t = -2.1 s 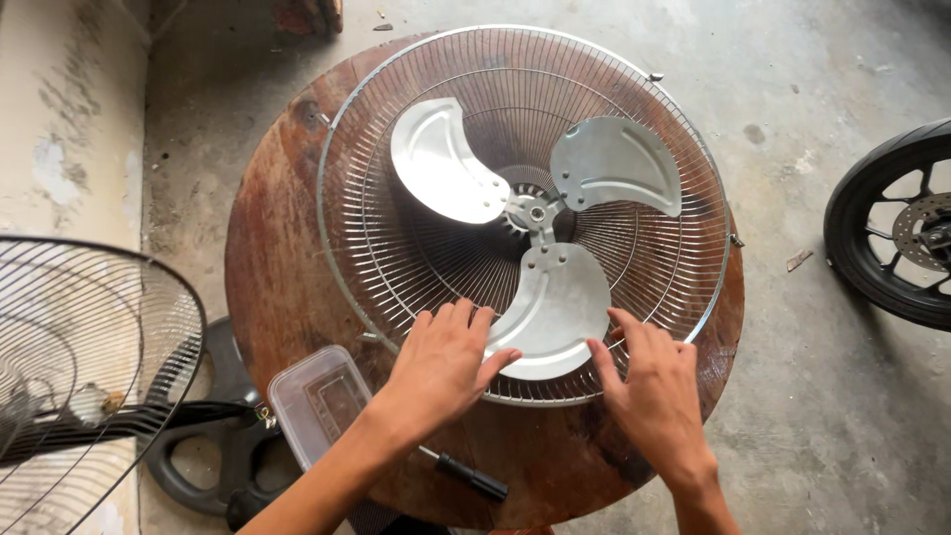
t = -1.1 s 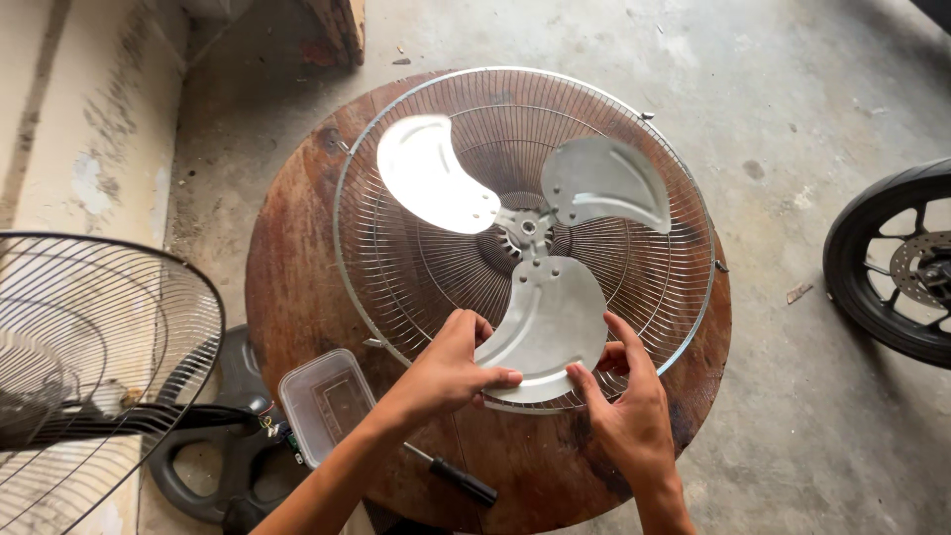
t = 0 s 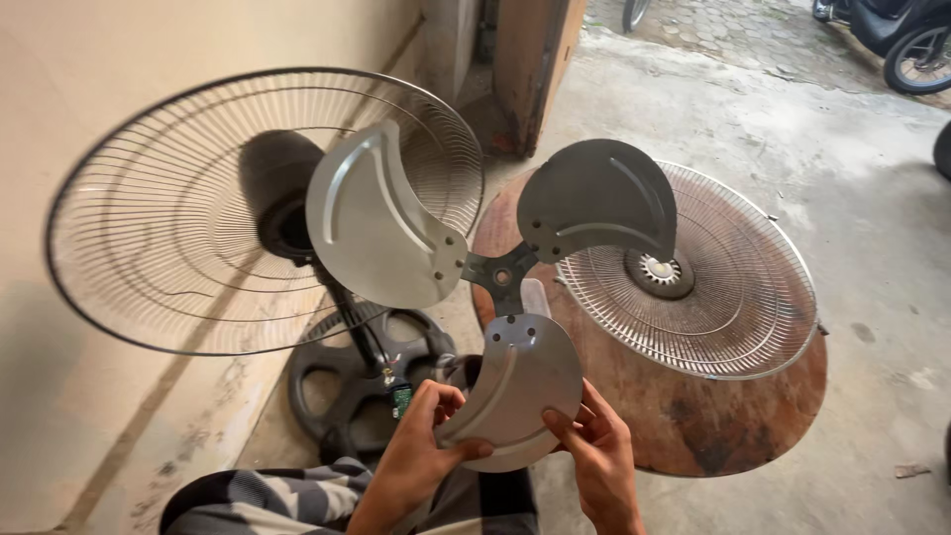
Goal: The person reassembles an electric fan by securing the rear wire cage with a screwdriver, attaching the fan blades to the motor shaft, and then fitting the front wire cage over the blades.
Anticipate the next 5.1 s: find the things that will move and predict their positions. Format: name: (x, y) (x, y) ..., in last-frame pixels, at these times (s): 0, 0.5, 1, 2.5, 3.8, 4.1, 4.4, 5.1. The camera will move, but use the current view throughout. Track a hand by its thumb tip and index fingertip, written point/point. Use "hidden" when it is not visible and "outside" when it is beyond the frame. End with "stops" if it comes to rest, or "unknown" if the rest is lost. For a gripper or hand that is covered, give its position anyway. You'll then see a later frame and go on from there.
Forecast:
three-blade metal fan propeller: (502, 276) (431, 320) (365, 344) (319, 338) (318, 279) (321, 277) (321, 276) (316, 267)
left hand: (491, 449)/(464, 406) (400, 470)/(396, 437) (353, 468)/(354, 438) (298, 386)/(297, 375) (307, 289)/(288, 251) (312, 281)/(298, 249) (309, 278)/(307, 263) (300, 272)/(299, 254)
right hand: (547, 411)/(558, 368) (486, 459)/(503, 410) (435, 462)/(444, 417) (320, 350)/(319, 331) (328, 287)/(325, 275) (331, 285)/(326, 271) (330, 282)/(327, 270) (323, 276)/(320, 264)

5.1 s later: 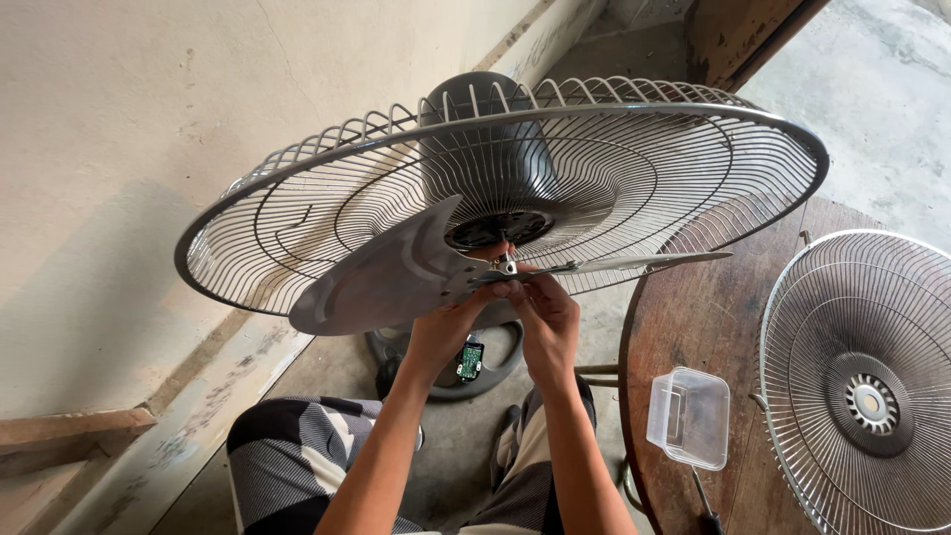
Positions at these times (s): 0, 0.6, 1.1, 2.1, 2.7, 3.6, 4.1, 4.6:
left hand: (499, 287)/(501, 257) (489, 284)/(484, 259) (443, 314)/(445, 296) (494, 324)/(486, 279) (497, 325)/(485, 276) (491, 331)/(479, 278) (495, 325)/(489, 274) (497, 325)/(494, 274)
right hand: (512, 287)/(511, 266) (539, 290)/(541, 274) (525, 296)/(545, 251) (525, 302)/(536, 260) (521, 305)/(531, 259) (510, 311)/(535, 259) (520, 304)/(533, 259) (518, 309)/(517, 268)

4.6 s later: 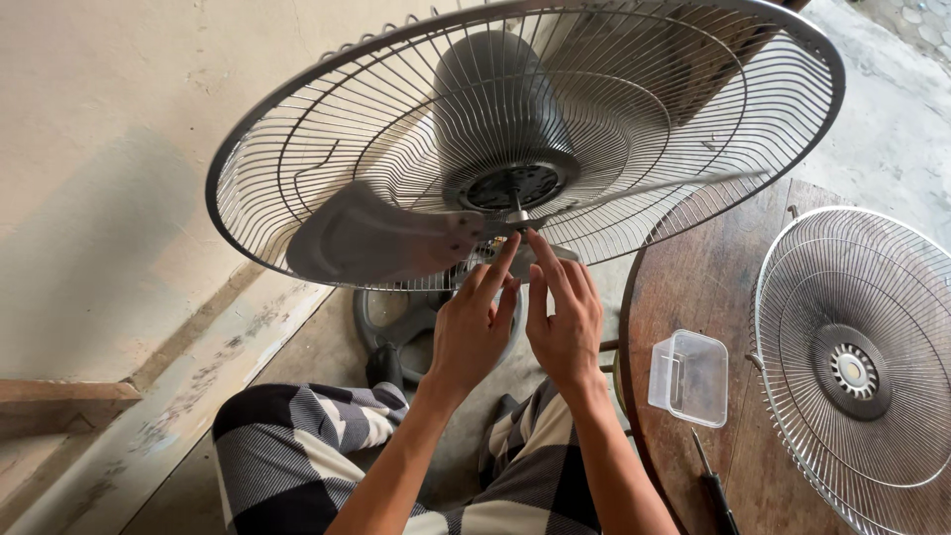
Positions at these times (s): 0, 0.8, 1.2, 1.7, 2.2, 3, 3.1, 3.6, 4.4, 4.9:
left hand: (513, 287)/(513, 236) (497, 293)/(492, 246) (488, 303)/(480, 262) (488, 304)/(480, 265) (487, 305)/(480, 266) (484, 290)/(471, 242) (482, 290)/(471, 242) (480, 296)/(471, 258) (480, 294)/(466, 249) (475, 294)/(460, 243)
right hand: (534, 270)/(537, 228) (518, 277)/(538, 229) (534, 266)/(558, 218) (519, 284)/(532, 233) (509, 301)/(534, 239) (537, 270)/(553, 225) (534, 270)/(548, 226) (522, 280)/(542, 231) (539, 269)/(557, 214) (531, 274)/(556, 220)

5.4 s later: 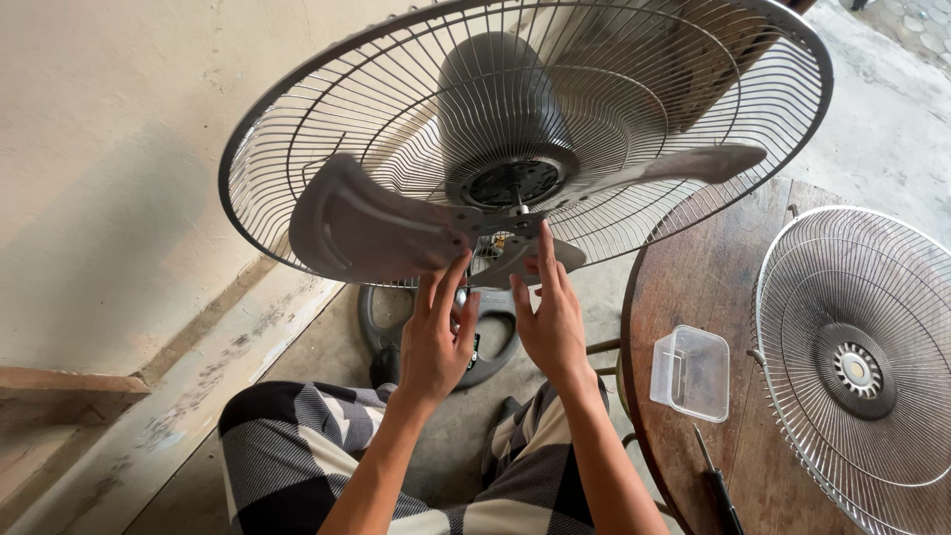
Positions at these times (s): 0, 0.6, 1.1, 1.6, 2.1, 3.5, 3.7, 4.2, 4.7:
left hand: (477, 298)/(466, 252) (475, 300)/(462, 260) (488, 307)/(479, 256) (523, 283)/(513, 227) (520, 285)/(511, 230) (506, 298)/(493, 255) (505, 299)/(493, 256) (504, 297)/(490, 254) (499, 295)/(475, 238)
right hand: (513, 279)/(549, 222) (513, 277)/(521, 222) (538, 277)/(552, 219) (540, 277)/(540, 228) (536, 278)/(536, 230) (545, 265)/(563, 212) (533, 276)/(560, 220) (531, 276)/(542, 221) (533, 278)/(548, 225)

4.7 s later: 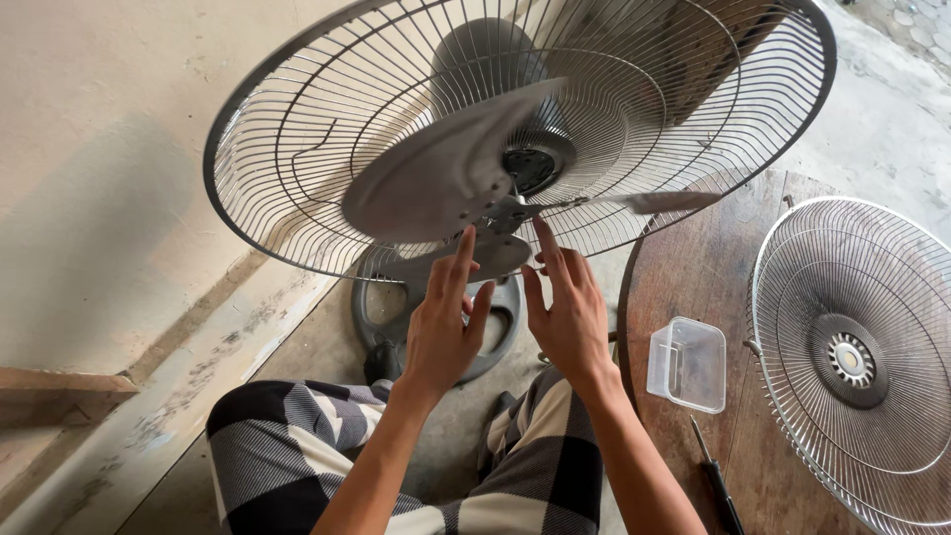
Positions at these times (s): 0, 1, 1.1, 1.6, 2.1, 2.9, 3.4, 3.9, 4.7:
left hand: (491, 288)/(467, 230) (477, 285)/(462, 233) (476, 283)/(461, 231) (475, 283)/(462, 229) (481, 290)/(477, 248) (571, 332)/(579, 307) (745, 407)/(769, 385) (860, 500)/(894, 474) (794, 437)/(835, 435)
right hand: (526, 271)/(541, 217) (538, 255)/(546, 202) (540, 254)/(549, 202) (539, 256)/(550, 202) (525, 275)/(549, 216) (605, 357)/(619, 308) (806, 473)/(837, 436) outside outside/(919, 532)

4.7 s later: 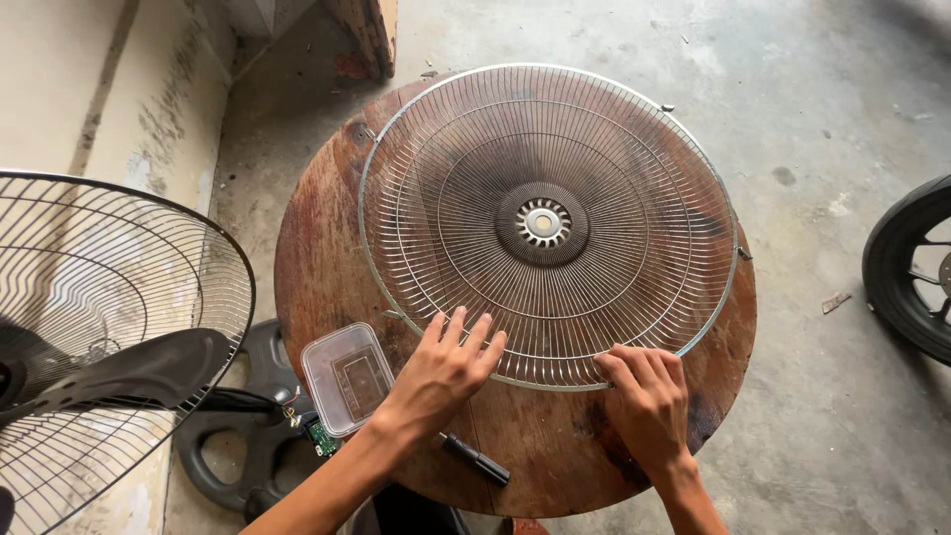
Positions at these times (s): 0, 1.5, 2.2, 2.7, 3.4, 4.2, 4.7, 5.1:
silver front wire cage: (545, 224) (574, 317) outside outside outside outside outside outside
black fan with rear wire cage: (52, 349) (52, 349) (52, 349) (52, 349) (52, 349) (52, 349) (52, 349) (4, 329)
left hand: (467, 359)/(497, 327) outside unknown
right hand: (615, 378)/(604, 357) outside outside unknown

